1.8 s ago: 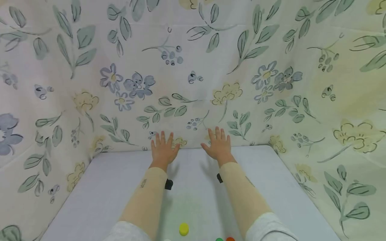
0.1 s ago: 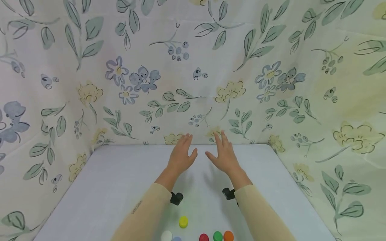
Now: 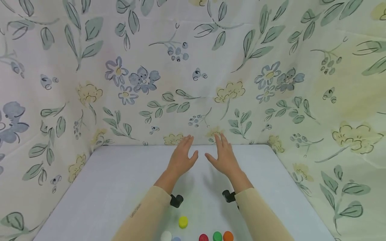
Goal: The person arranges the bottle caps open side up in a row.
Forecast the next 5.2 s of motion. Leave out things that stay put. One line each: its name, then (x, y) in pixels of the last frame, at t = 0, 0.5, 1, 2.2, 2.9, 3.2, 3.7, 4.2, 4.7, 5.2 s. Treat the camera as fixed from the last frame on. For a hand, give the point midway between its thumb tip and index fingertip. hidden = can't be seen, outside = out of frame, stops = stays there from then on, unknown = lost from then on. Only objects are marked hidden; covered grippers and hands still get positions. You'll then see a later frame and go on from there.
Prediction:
orange bottle cap: (228, 236) (228, 236) (228, 236) (228, 236) (228, 236) (229, 234) (229, 233) (232, 217) (230, 195) (230, 188)
left hand: (195, 145) (199, 156) (206, 171) (225, 212) (228, 228) (232, 237) (231, 235) (232, 220) (231, 197) (228, 188)
right hand: (211, 145) (216, 155) (219, 170) (230, 214) (232, 231) (230, 237) (229, 237) (231, 220) (231, 197) (231, 188)

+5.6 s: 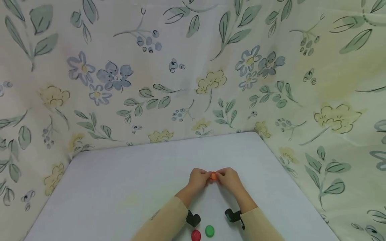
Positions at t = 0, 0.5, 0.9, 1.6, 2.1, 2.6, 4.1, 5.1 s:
left hand: (211, 176) (211, 173) (211, 172) (212, 172) (210, 171) (212, 174) (211, 211) (208, 235)
right hand: (216, 175) (217, 173) (217, 171) (218, 171) (220, 173) (219, 179) (213, 208) (212, 232)

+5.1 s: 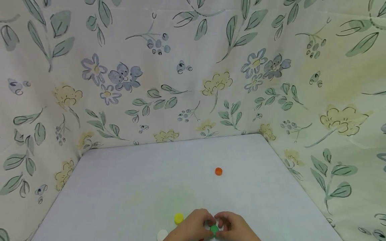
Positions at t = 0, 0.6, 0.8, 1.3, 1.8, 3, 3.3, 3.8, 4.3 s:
green bottle cap: (214, 230) (214, 230) (213, 227) (213, 218) (215, 212) (211, 192) (210, 187) (208, 180) (209, 173)
left hand: (213, 233) (212, 233) (212, 232) (213, 222) (214, 215) (208, 193) (207, 188) (205, 180) (206, 174)
right hand: (216, 231) (215, 234) (214, 231) (215, 222) (217, 215) (213, 192) (212, 187) (210, 181) (211, 175)

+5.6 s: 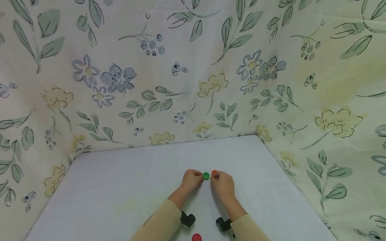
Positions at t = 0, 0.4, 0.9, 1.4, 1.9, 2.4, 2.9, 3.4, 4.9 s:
red bottle cap: (197, 238) (197, 238) (197, 238) (197, 238) (197, 238) (197, 238) (198, 240) (198, 237) (197, 210)
left hand: (202, 179) (200, 182) (202, 194) (199, 209) (197, 226) (196, 236) outside outside (195, 213)
right hand: (212, 179) (212, 187) (207, 199) (208, 210) (203, 229) (203, 239) outside outside (199, 212)

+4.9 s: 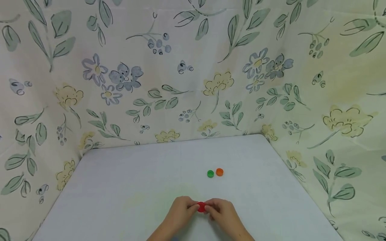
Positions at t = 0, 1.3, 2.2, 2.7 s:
red bottle cap: (201, 207) (202, 177) stops
left hand: (199, 210) (199, 181) stops
right hand: (204, 209) (205, 180) stops

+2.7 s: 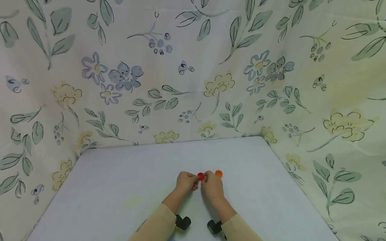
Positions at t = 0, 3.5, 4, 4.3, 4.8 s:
white bottle cap: hidden hidden hidden (209, 240) (209, 231)
left hand: (198, 180) outside outside outside (207, 234)

